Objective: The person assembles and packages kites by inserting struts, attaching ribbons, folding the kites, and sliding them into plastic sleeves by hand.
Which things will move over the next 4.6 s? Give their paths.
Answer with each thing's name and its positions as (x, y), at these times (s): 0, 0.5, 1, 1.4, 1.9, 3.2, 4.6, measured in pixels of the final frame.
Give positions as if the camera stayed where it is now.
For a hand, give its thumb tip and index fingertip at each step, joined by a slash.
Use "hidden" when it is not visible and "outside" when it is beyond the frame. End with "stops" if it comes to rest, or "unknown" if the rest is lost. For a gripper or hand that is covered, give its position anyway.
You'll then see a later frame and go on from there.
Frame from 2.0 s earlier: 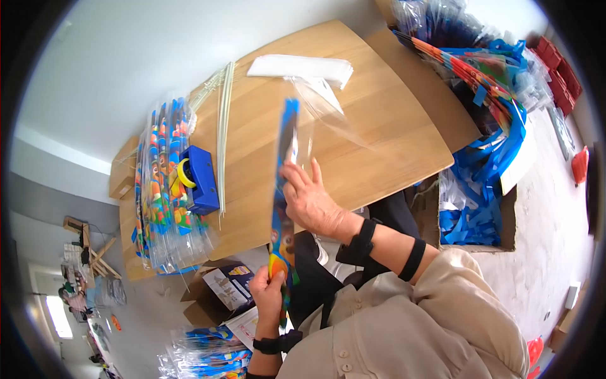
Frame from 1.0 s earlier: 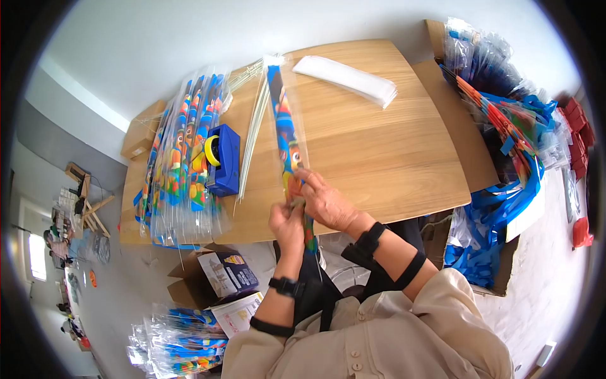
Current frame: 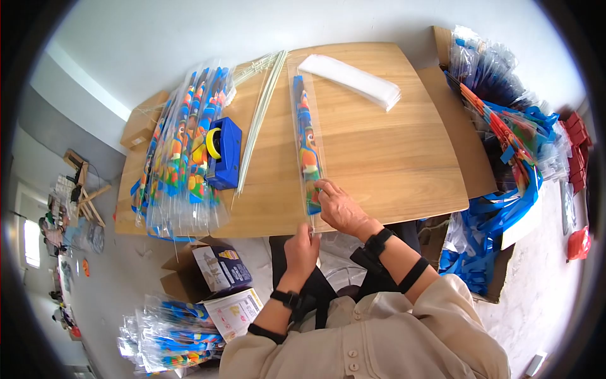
rolled colorful cartoon kite: (307, 147) (315, 135) (312, 154) stops
clear plastic sleeve: (307, 147) (317, 139) (316, 144) (315, 148) (315, 148) (316, 151) (317, 159)
left hand: (317, 233)/(309, 227) (309, 207)/(305, 200) (320, 204)/(307, 175) (321, 205)/(307, 174) (319, 211)/(313, 176) (323, 207)/(311, 174) (321, 229)/(324, 208)
right hand: (325, 204)/(321, 196) (345, 195)/(339, 187) (325, 213)/(324, 209) (334, 218)/(333, 212) (353, 228)/(356, 224) (329, 219)/(327, 215) (355, 228)/(344, 217)

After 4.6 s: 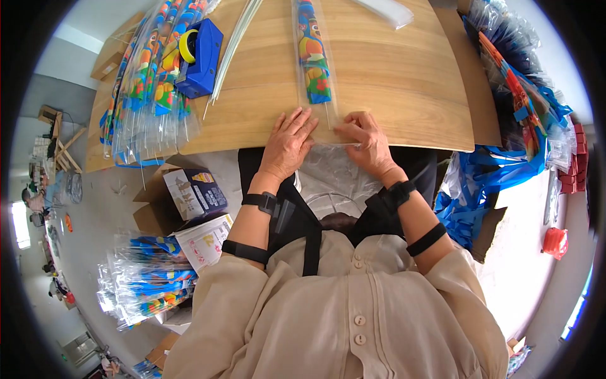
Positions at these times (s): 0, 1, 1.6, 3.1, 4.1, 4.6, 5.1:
thin clear adhesive backing strip: (347, 144) (348, 147) hidden (364, 141) (387, 145) (391, 140) (395, 141)
right hand: (351, 144)/(340, 129) (357, 157)/(363, 160) (392, 138)/(379, 133) (368, 144)/(368, 142) (397, 144)/(390, 137) (396, 137)/(392, 142) (394, 142)/(393, 129)

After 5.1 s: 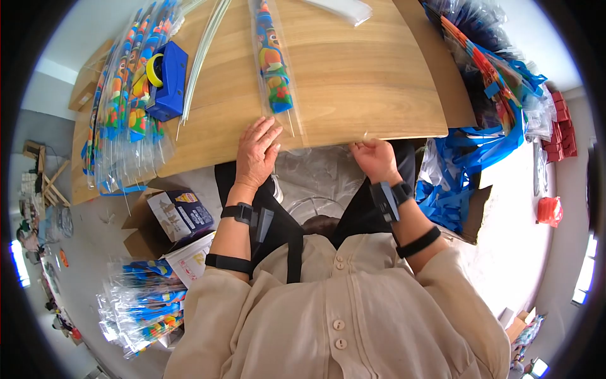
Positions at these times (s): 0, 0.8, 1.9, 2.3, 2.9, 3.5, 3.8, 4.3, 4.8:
rolled colorful cartoon kite: (271, 58) (271, 58) (271, 58) (271, 58) (271, 58) (251, 38) (134, 44) (135, 60) hidden
clear plastic sleeve: (273, 67) (270, 69) (268, 67) (268, 64) (263, 61) (250, 43) (131, 48) (134, 67) hidden
thin clear adhesive backing strip: (365, 136) (333, 118) (335, 113) (332, 128) (331, 127) (332, 122) (323, 117) (318, 127) (338, 150)
left hand: (276, 142)/(280, 126) (274, 141)/(277, 131) (263, 138)/(260, 132) (293, 150)/(283, 121) (271, 116)/(245, 103) (251, 101)/(242, 101) (129, 97)/(126, 97) (196, 108)/(194, 99) (329, 144)/(329, 140)
right hand: (364, 138)/(362, 126) (314, 140)/(296, 128) (299, 128)/(308, 123) (300, 162)/(293, 122) (299, 160)/(297, 113) (315, 148)/(305, 126) (321, 145)/(310, 130) (337, 114)/(334, 124) (352, 160)/(357, 157)

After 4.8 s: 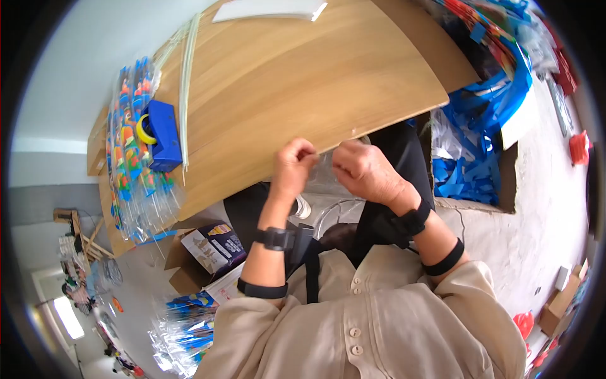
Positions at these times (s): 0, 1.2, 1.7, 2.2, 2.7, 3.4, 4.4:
thin clear adhesive backing strip: (324, 157) (310, 167) hidden hidden hidden hidden hidden
left hand: (316, 153)/(314, 150) (321, 175)/(312, 163) (205, 204)/(234, 202) (230, 243)/(230, 244) (209, 232)/(215, 230) (416, 196)/(405, 179) (281, 128)/(264, 108)
right hand: (339, 164)/(343, 160) (360, 165)/(362, 164) (340, 173)/(338, 168) (330, 176)/(327, 174) (340, 122)/(319, 141) (372, 81)/(373, 87) (500, 21)/(501, 23)

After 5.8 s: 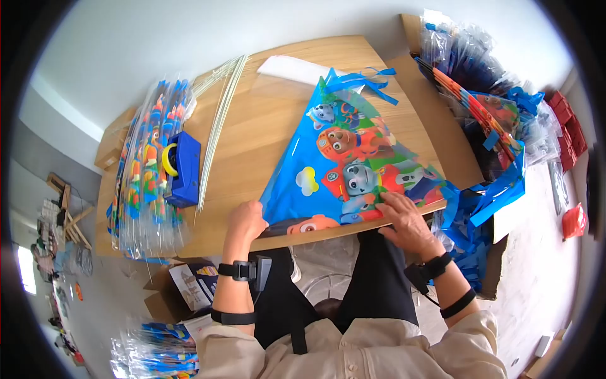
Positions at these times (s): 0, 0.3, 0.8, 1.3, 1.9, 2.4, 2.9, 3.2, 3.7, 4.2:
triangular cartoon kite with blue ribbon tails: (346, 166) (349, 163) (349, 150) (351, 150) (351, 152) (318, 165) (318, 161) (317, 164) stops
left hand: (266, 217)/(258, 209) (286, 168)/(276, 167) (283, 143)/(280, 145) (285, 143)/(283, 142) (293, 141)/(283, 138) (257, 153)/(250, 152) (257, 153)/(252, 152) (255, 155)/(251, 153) (251, 156)/(251, 154) (248, 157)/(248, 155)
right hand: (389, 222)/(384, 202) (382, 226)/(376, 199) (383, 222)/(381, 191) (381, 220)/(382, 190) (382, 220)/(383, 191) (349, 236)/(347, 205) (291, 227)/(291, 193) (294, 237)/(286, 202) (293, 238)/(285, 204) (292, 244)/(281, 213)

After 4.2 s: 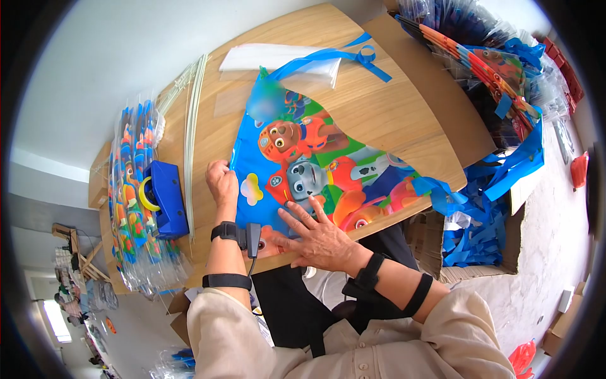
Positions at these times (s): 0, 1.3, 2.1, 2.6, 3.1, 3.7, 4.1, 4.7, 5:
triangular cartoon kite with blue ribbon tails: (301, 168) (288, 187) (327, 171) (340, 177) (390, 193) (301, 169) (335, 164) (330, 174) (334, 176)
left hand: (228, 170)/(227, 168) (233, 251)/(215, 236) (352, 210)/(348, 193) (432, 175)/(435, 167) (418, 47)/(422, 32) (141, 253)/(125, 245) (399, 174)/(390, 164) (405, 182)/(382, 170) (410, 198)/(388, 180)
right hand: (292, 264)/(273, 233) (299, 267)/(267, 239) (378, 241)/(380, 194) (383, 228)/(375, 196) (379, 234)/(378, 194) (385, 227)/(384, 199) (380, 240)/(384, 196) (381, 230)/(379, 204) (381, 236)/(377, 197)

